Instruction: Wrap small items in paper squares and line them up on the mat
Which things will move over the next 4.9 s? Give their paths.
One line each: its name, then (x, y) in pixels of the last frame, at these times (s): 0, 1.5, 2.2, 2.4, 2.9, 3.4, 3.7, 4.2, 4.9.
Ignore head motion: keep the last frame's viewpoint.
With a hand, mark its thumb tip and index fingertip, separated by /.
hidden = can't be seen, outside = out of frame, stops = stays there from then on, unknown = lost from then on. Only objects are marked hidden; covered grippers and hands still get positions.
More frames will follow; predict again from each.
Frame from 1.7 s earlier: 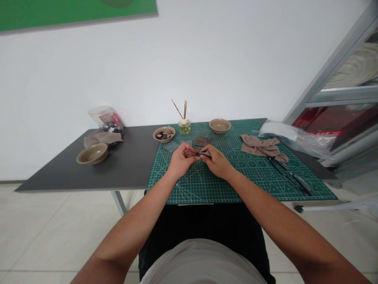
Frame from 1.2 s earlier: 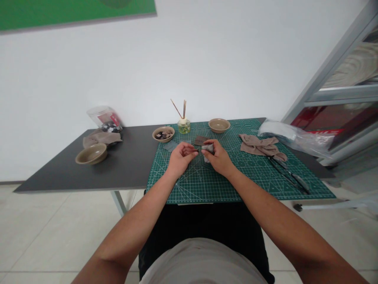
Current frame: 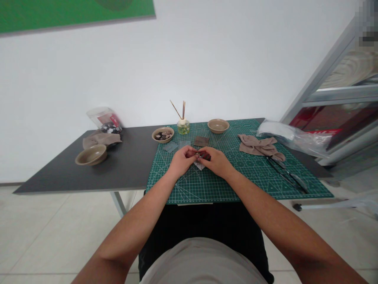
left hand: (199, 156)/(197, 154) (200, 166)/(199, 161) (202, 168)/(199, 158) stops
right hand: (199, 159)/(197, 153) (200, 161)/(196, 160) (203, 162)/(201, 162) stops

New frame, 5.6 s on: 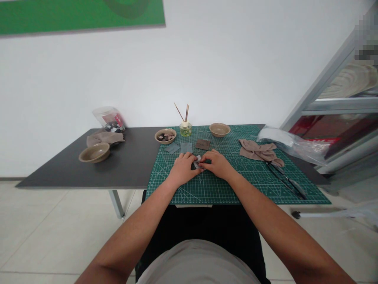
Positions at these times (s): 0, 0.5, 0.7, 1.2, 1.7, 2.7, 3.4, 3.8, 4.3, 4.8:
small worn gray sandpaper square: (198, 164) (201, 164) (200, 164) (199, 160) (208, 159) (214, 143) hidden hidden (219, 145) (219, 145)
brown and gray sanding square: (203, 144) (203, 144) (203, 144) (203, 144) (203, 144) (203, 144) (200, 143) (202, 139) (204, 149) (208, 150)
small dark stone: hidden hidden (195, 162) (188, 156) (189, 155) (189, 155) (190, 156) (190, 156) (191, 156) (193, 158)
left hand: (203, 170)/(199, 161) (198, 164)/(201, 162) (196, 164)/(198, 161) (191, 157)/(190, 156) (192, 158)/(190, 156) (192, 159)/(191, 158) (192, 159)/(192, 158) (192, 159)/(192, 158) (192, 160)/(194, 158) (195, 162)/(195, 161)
right hand: (199, 165)/(201, 165) (200, 169)/(198, 156) (199, 170)/(198, 156) (204, 166)/(199, 156) (211, 165)/(211, 161) (211, 145)/(211, 144) (198, 147)/(202, 142) (203, 140)/(205, 144) (205, 151)/(207, 151) (209, 153)/(209, 156)

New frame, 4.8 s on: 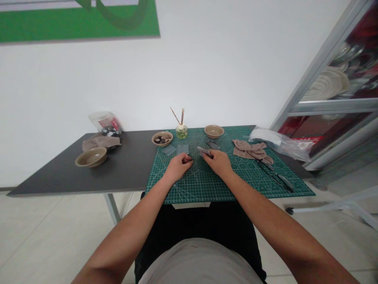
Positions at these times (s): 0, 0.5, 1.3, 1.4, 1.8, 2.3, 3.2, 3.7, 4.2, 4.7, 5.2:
brown and gray sanding square: (204, 151) (197, 160) (193, 160) (195, 160) (194, 160) (195, 159) (201, 157) (194, 160) stops
left hand: (192, 163)/(191, 162) (192, 162)/(190, 161) (191, 159)/(189, 160) (191, 159)/(190, 160) (191, 161)/(190, 161) (192, 159)/(191, 161) (192, 158)/(190, 153) (190, 161)/(190, 163) stops
right hand: (204, 154)/(205, 157) (196, 163)/(190, 155) (196, 164)/(188, 156) (197, 163)/(188, 155) (197, 164)/(187, 156) (197, 164)/(188, 155) (200, 159)/(195, 149) (195, 165)/(186, 157) (196, 164)/(188, 155) (196, 165)/(187, 155) (197, 164)/(190, 153)

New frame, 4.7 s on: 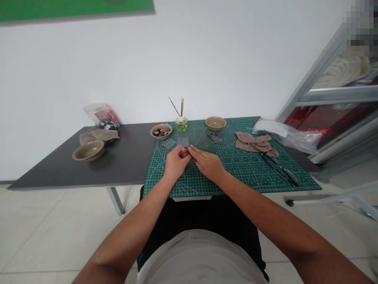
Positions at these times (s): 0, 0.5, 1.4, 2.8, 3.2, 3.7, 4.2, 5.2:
brown and gray sanding square: (193, 153) (195, 152) (196, 153) (199, 153) (200, 153) stops
left hand: (191, 154)/(189, 155) (192, 152)/(189, 154) (192, 152)/(188, 154) (193, 154)/(193, 149) stops
right hand: (196, 158)/(186, 148) (197, 157)/(189, 146) (197, 157)/(190, 146) (196, 154)/(191, 151) (197, 153)/(194, 151) stops

